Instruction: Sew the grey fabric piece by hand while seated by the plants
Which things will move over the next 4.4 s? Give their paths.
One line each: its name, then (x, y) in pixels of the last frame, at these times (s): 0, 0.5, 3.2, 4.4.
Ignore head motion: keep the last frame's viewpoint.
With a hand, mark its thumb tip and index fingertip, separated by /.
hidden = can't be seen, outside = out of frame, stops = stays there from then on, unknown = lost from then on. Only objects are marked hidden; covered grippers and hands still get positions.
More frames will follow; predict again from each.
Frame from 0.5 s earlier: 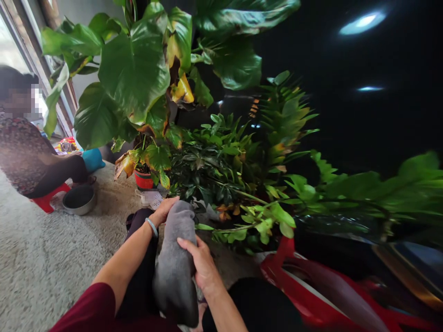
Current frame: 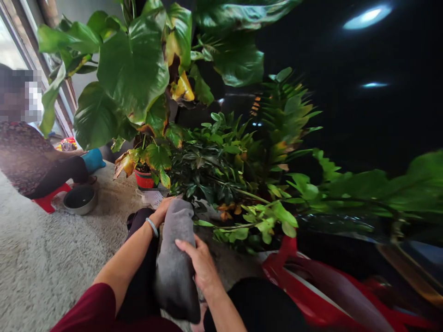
grey cloth: (176, 260) (181, 264) (186, 266) (188, 271)
right hand: (178, 239)/(179, 233) (181, 243)/(182, 238) (184, 249)/(183, 242) (189, 247)/(189, 241)

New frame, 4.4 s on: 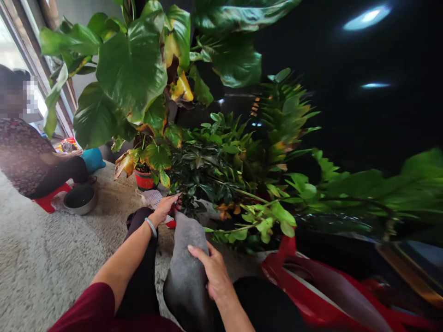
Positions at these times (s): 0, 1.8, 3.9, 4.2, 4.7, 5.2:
grey cloth: (187, 270) (201, 269) (205, 267) (236, 226) (232, 230) (215, 240)
left hand: (179, 196)/(181, 203) (183, 194)/(183, 197) (193, 200)/(199, 201) (191, 203)/(198, 204) (192, 206)/(198, 208) (187, 203)/(195, 203)
right hand: (188, 247)/(188, 241) (198, 250)/(197, 241) (225, 235)/(217, 237) (243, 222)/(244, 216) (234, 223)/(236, 215) (218, 230)/(220, 223)

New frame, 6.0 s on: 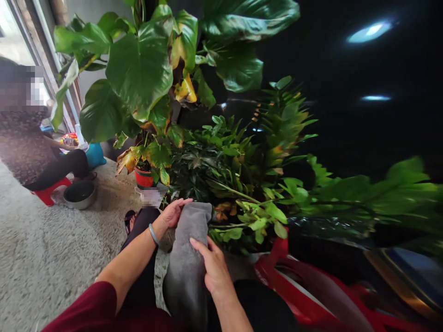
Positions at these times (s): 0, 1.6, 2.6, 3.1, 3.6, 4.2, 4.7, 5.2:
grey cloth: (187, 263) (181, 270) (186, 260) (183, 256) (184, 261) (179, 261) (199, 249) (195, 256)
right hand: (192, 235)/(194, 232) (184, 239)/(186, 235) (185, 231)/(185, 227) (180, 233)/(180, 228) (179, 242)/(178, 236) (177, 252)/(175, 242) (210, 240)/(210, 238) (198, 226)/(198, 222)

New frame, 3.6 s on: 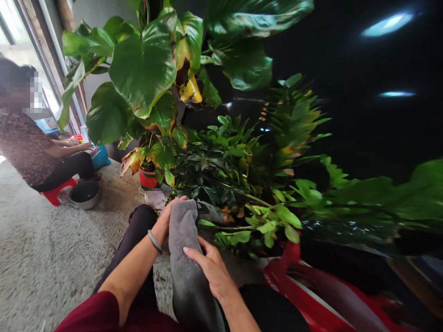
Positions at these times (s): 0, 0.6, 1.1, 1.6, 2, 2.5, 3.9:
grey cloth: (190, 263) (184, 263) (205, 251) (201, 259) (195, 236) (201, 218) (197, 224)
left hand: (178, 200)/(184, 199) (183, 199)/(188, 199) (204, 224)/(204, 214) (207, 238)/(197, 212) (205, 218)/(198, 199) (213, 201)/(208, 193) (211, 199)/(209, 200)
right hand: (185, 244)/(183, 238) (182, 254)/(180, 244) (216, 243)/(216, 241) (203, 227)/(204, 223) (223, 219)/(218, 217) (218, 209)/(220, 207) (231, 208)/(230, 210)

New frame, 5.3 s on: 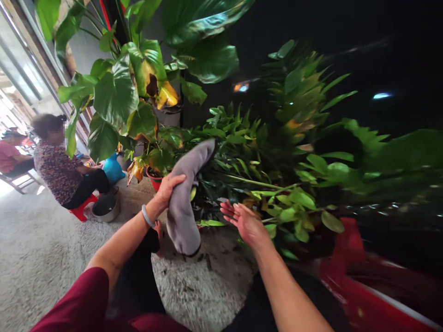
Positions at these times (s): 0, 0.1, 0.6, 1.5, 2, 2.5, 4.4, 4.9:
grey cloth: (183, 194) (183, 219) (181, 217) (182, 191) (182, 184) (180, 177) (186, 232) (185, 233)
left hand: (184, 181)/(186, 180) (189, 199)/(190, 197) (188, 200)/(188, 198) (183, 185)/(184, 183) (184, 178)/(182, 174) (178, 170)/(178, 169) (196, 220)/(197, 214) (193, 221)/(195, 215)
right hand: (231, 205)/(227, 204) (231, 206)/(227, 205) (221, 204)/(222, 206) (223, 198)/(221, 202) (222, 192)/(225, 195) (218, 203)/(220, 204) (223, 208)/(225, 210) (223, 211)/(227, 213)

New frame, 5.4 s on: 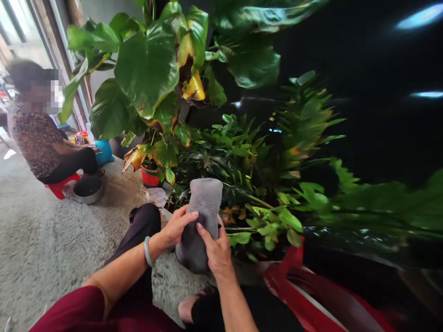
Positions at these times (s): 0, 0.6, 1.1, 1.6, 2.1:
grey cloth: (201, 224) (199, 237) (195, 214) (208, 220) (201, 210)
right hand: (197, 225)/(207, 212) (195, 202)/(202, 192) (191, 186)/(199, 179) (202, 193)/(205, 184) (198, 186)/(201, 177)

